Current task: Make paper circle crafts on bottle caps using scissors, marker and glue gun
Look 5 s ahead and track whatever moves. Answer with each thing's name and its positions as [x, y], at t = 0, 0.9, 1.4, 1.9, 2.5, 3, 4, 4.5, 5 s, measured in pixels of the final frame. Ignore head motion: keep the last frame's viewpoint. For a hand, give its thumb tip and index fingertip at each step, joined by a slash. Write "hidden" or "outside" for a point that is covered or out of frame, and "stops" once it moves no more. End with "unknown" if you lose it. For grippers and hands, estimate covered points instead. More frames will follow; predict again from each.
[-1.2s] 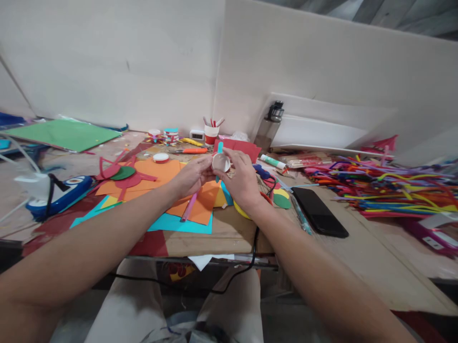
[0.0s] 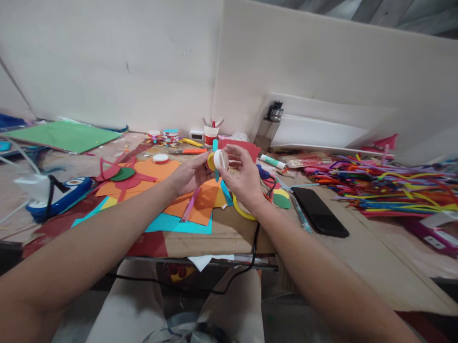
white round cap: [221, 160] [230, 158] [212, 173] [225, 207] [223, 169] [221, 170] [214, 183] stops
yellow paper circle with blue strip: [213, 161] [203, 171] [198, 175] stops
left hand: [211, 153]/[221, 155] [206, 158]/[206, 170] [209, 153]/[210, 164] [214, 165]/[212, 174] [217, 162]/[220, 169] [218, 164]/[215, 169] unknown
right hand: [218, 167]/[225, 147] [235, 156]/[234, 151] [224, 165]/[228, 158] [222, 201]/[216, 188] [221, 178]/[227, 162] [218, 181]/[221, 163] [215, 193]/[210, 176] stops

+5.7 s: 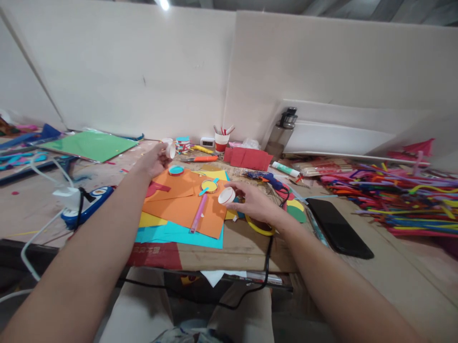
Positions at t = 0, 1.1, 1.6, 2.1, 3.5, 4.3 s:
white round cap: [227, 195] [235, 182] [237, 178] [234, 178] [224, 169] [221, 162]
blue hot glue gun: [268, 178] [268, 178] [268, 178] [268, 178] [281, 157] [253, 162]
right hand: [226, 205]/[221, 187] [234, 191]/[237, 174] [233, 187]/[246, 171] [229, 185]/[241, 171] [272, 170]/[272, 169] [248, 176]/[243, 174]

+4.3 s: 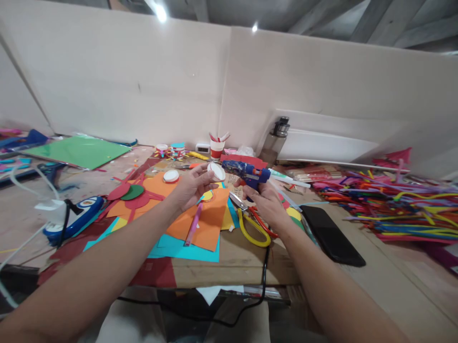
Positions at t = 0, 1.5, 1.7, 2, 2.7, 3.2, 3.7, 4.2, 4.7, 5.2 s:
white round cap: [217, 171] [217, 171] [216, 170] [208, 163] [205, 162] [205, 163] [206, 164] [207, 166] [212, 170] [216, 172]
blue hot glue gun: [249, 172] hidden [254, 171] [257, 169] stops
left hand: [216, 171]/[215, 166] [217, 175]/[216, 163] [214, 172]/[216, 162] [201, 159]/[210, 159] [197, 156]/[206, 156] [195, 154]/[207, 155] [198, 155]/[209, 155] [199, 159]/[208, 158] [204, 165]/[214, 163] [213, 175]/[216, 161]

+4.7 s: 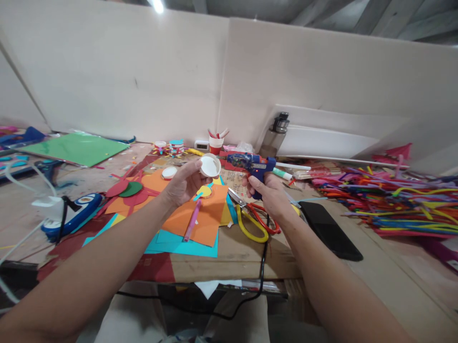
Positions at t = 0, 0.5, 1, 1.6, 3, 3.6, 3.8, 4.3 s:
left hand: [202, 161]/[212, 159] [211, 171]/[214, 157] stops

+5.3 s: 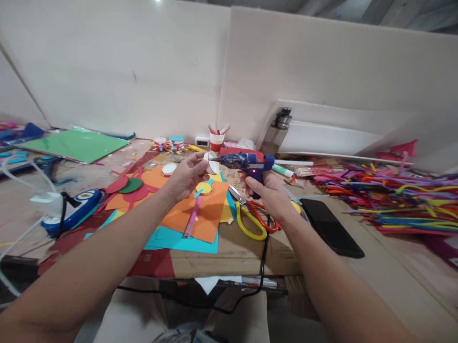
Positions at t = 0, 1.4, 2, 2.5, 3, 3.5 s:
white round cap: [211, 164] [212, 164] [209, 161] [206, 157] [204, 153] [203, 152]
left hand: [209, 161]/[211, 155] [208, 160]/[210, 157] [206, 157]/[209, 157] [201, 152]/[205, 156] [197, 147]/[203, 152] [194, 145]/[203, 148]

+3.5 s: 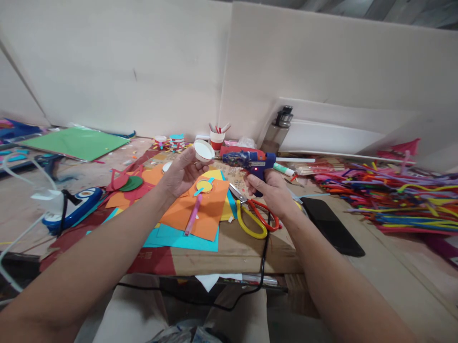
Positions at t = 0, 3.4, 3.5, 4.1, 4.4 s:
white round cap: [204, 151] [207, 158] [205, 157] [212, 158] [213, 159]
blue hot glue gun: [254, 161] hidden hidden [255, 170] [259, 172]
left hand: [195, 143]/[204, 146] [196, 143]/[210, 152] [195, 142]/[209, 151] [205, 152]/[209, 153] [204, 151]/[211, 153]

